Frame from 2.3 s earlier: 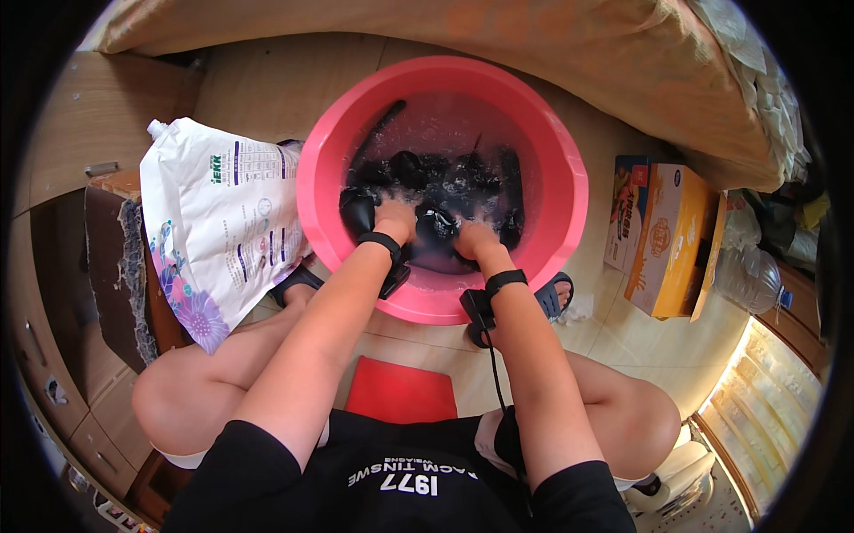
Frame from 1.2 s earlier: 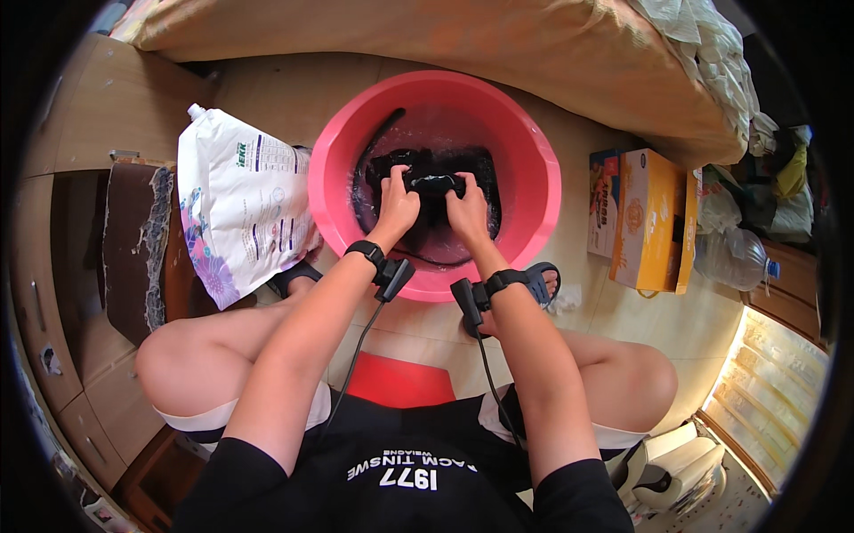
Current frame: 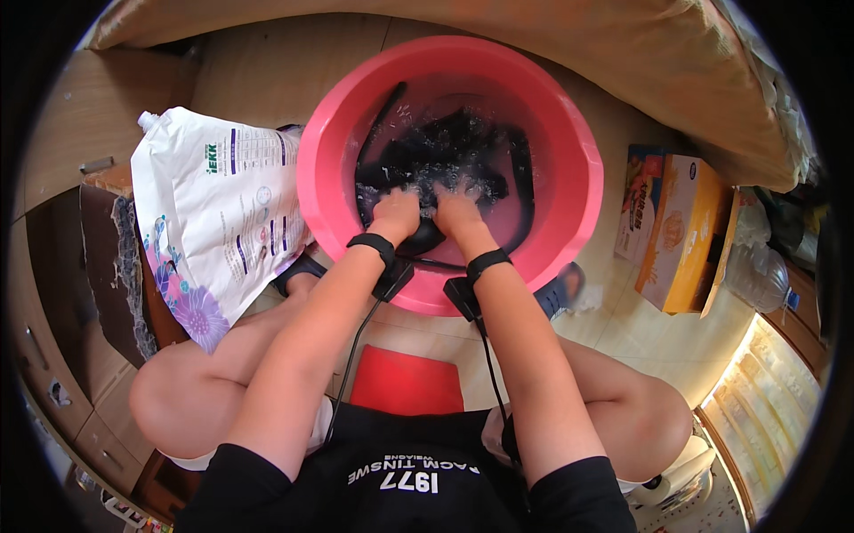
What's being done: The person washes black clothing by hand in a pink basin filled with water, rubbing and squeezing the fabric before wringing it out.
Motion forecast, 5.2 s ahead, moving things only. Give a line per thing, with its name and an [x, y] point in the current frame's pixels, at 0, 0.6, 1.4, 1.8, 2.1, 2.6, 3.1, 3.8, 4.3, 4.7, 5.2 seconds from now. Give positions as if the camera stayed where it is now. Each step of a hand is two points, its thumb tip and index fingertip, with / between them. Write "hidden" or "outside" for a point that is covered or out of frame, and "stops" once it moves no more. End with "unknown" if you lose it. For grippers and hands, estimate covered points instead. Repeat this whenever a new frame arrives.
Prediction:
black garment: [430, 173] [438, 174] [428, 185] [437, 178] [444, 183] [443, 197] [416, 324] [472, 323] [498, 305] [509, 264] [482, 251]
left hand: [412, 211]/[410, 195] [454, 150]/[461, 144] [403, 123]/[404, 120] [416, 165]/[413, 153] [414, 173]/[412, 161] [416, 130]/[423, 128] [353, 175]/[364, 153] [428, 221]/[460, 187] [407, 261]/[428, 210] [381, 194]/[373, 198] [373, 204]/[375, 200]
right hand: [427, 212]/[436, 185] [448, 205]/[457, 183] [482, 108]/[469, 114] [459, 150]/[472, 125] [471, 144]/[489, 132] [473, 172]/[481, 156] [484, 259]/[513, 211] [594, 463]/[669, 422] [697, 404]/[746, 365] [757, 242]/[777, 265] [659, 156]/[685, 190]

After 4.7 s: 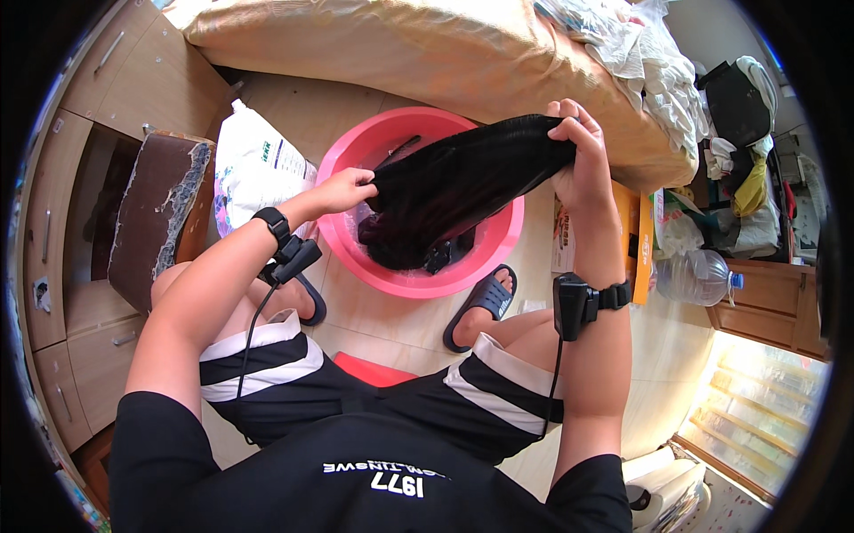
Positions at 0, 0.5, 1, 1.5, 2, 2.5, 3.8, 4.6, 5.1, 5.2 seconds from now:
black garment: [447, 187] [434, 194] [417, 205] [418, 175] [422, 113] [502, 91] [435, 181] [436, 172] [442, 160] [437, 155]
left hand: [373, 192]/[368, 196] [368, 198]/[369, 196] [424, 159]/[421, 143] [399, 113]/[406, 91] [395, 2]/outside unknown
right hand: [548, 126]/[571, 133] [510, 126]/[531, 140] [427, 145]/[436, 146] [455, 155]/[448, 123] [386, 207]/[416, 135] [387, 171]/[397, 151] [497, 159]/[471, 106] [460, 146]/[431, 94] [448, 123]/[429, 74] [437, 116]/[426, 75]

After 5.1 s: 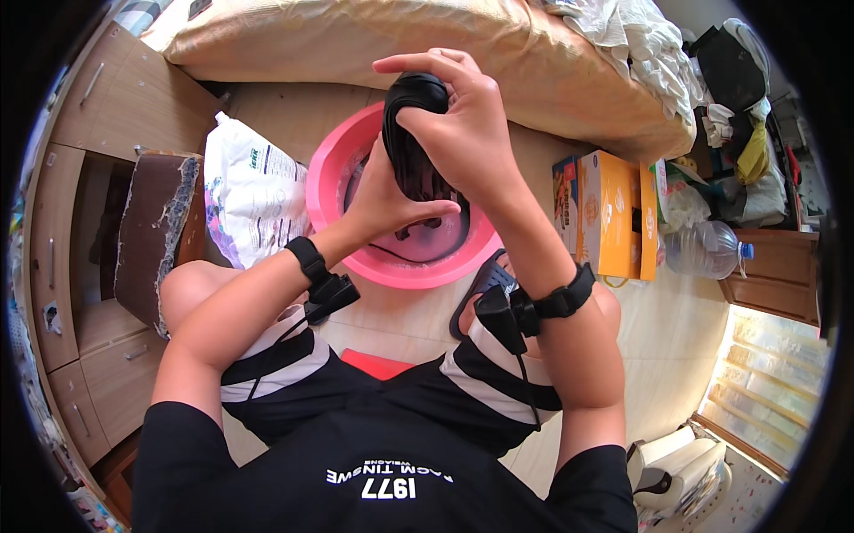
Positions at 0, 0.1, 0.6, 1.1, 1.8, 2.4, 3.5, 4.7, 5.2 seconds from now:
black garment: [411, 147] [406, 142] [398, 145] [412, 153] [404, 145] [403, 147] [408, 159] [377, 162] [391, 123]
left hand: [452, 207]/[413, 117] [456, 191]/[410, 108] [431, 119]/[428, 110] [456, 170]/[452, 146] [410, 147]/[402, 141] [407, 141]/[419, 117] [441, 175]/[428, 168] [393, 98]/[390, 96] [391, 62]/[393, 79]
right hand: [413, 109]/[387, 64] [401, 104]/[386, 66] [460, 109]/[423, 56] [446, 115]/[420, 86] [436, 145]/[442, 135] [413, 156]/[414, 145] [444, 126]/[439, 116] [401, 154]/[424, 86] [384, 143]/[405, 116]

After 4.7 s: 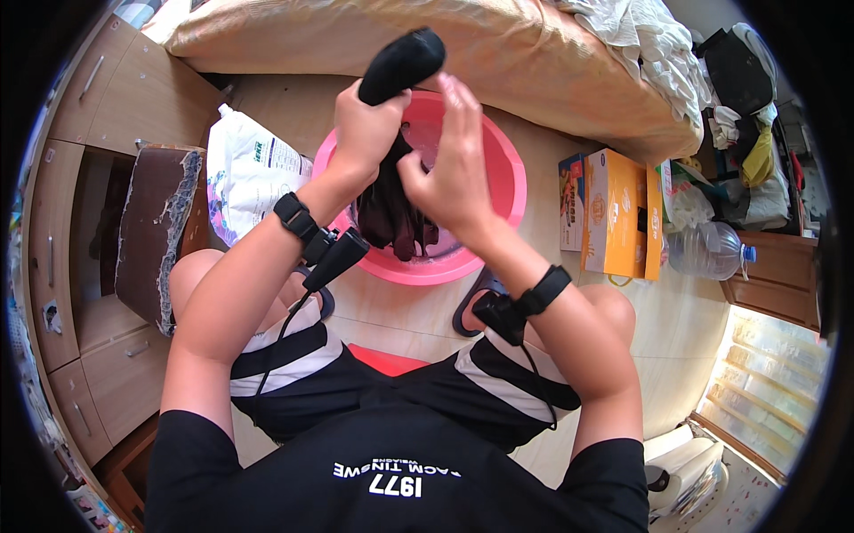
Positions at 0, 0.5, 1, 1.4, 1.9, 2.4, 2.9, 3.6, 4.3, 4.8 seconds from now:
black garment: [390, 157] [406, 118] [416, 133] [409, 122] [387, 77] [410, 87] [403, 103] [409, 108] [413, 108] [394, 106]
left hand: [407, 92]/[404, 90] [408, 56]/[409, 73] [439, 66]/[427, 91] [433, 64]/[425, 80] [397, 41]/[393, 56] [414, 47]/[402, 70] [404, 55]/[393, 70] [423, 79]/[418, 83] [455, 149]/[445, 80] [441, 127]/[439, 98]
right hand: [415, 150]/[441, 81] [397, 138]/[419, 111] [410, 171]/[403, 143] [402, 148]/[430, 113] [365, 164]/[444, 103] [432, 100]/[461, 73] [397, 116]/[402, 97] [395, 146]/[401, 106] [413, 74]/[418, 64] [383, 112]/[413, 72]

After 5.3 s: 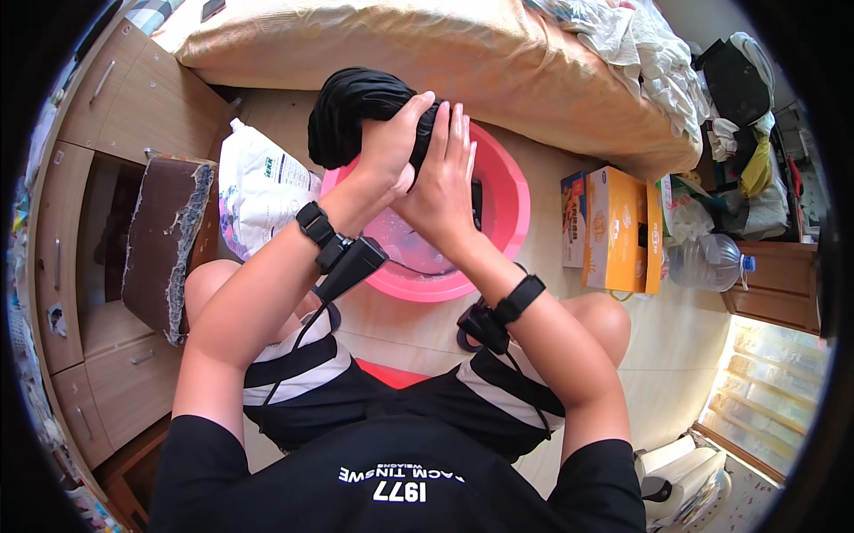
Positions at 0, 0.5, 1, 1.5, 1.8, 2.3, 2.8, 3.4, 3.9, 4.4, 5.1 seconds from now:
black garment: [380, 113] [399, 123] [408, 133] [378, 117] [378, 117] [385, 121] [400, 129] [413, 151] [411, 152] [402, 130] [405, 118]
left hand: [429, 95]/[424, 97] [432, 105]/[432, 106] [437, 113]/[433, 116] [401, 76]/[396, 89] [391, 67]/[393, 80] [410, 88]/[419, 97] [423, 105]/[419, 99] [424, 129]/[433, 130] [424, 131]/[427, 129] [427, 101]/[443, 97] [450, 184]/[440, 132]
right hand: [390, 180]/[447, 107] [406, 143]/[427, 111] [397, 160]/[403, 137] [405, 147]/[435, 110] [387, 172]/[430, 120] [436, 127]/[458, 89] [415, 141]/[427, 125] [408, 174]/[406, 142] [401, 175]/[405, 141] [409, 128]/[416, 101] [404, 120]/[411, 92]

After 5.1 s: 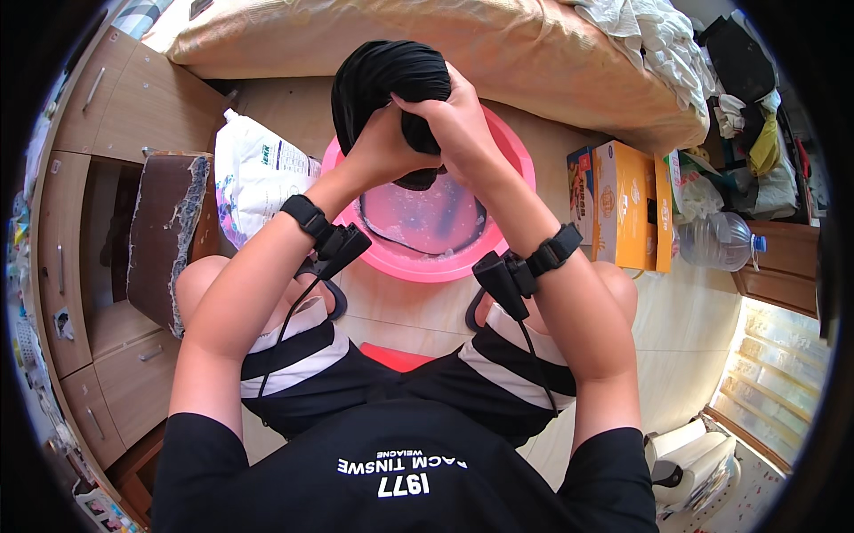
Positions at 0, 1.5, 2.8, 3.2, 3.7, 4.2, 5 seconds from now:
black garment: [396, 93] [375, 86] [380, 86] [347, 88] [361, 105] [355, 91] [366, 82]
left hand: [448, 159]/[435, 106] [432, 68]/[426, 76] [441, 89]/[439, 84] [403, 54]/[402, 71] [410, 69]/[406, 77] [421, 72]/[432, 75] [414, 65]/[421, 75]
right hand: [394, 95]/[401, 67] [403, 116]/[435, 61] [399, 144]/[412, 96] [396, 151]/[425, 89] [421, 118]/[436, 60] [406, 120]/[423, 86] [403, 141]/[424, 116]

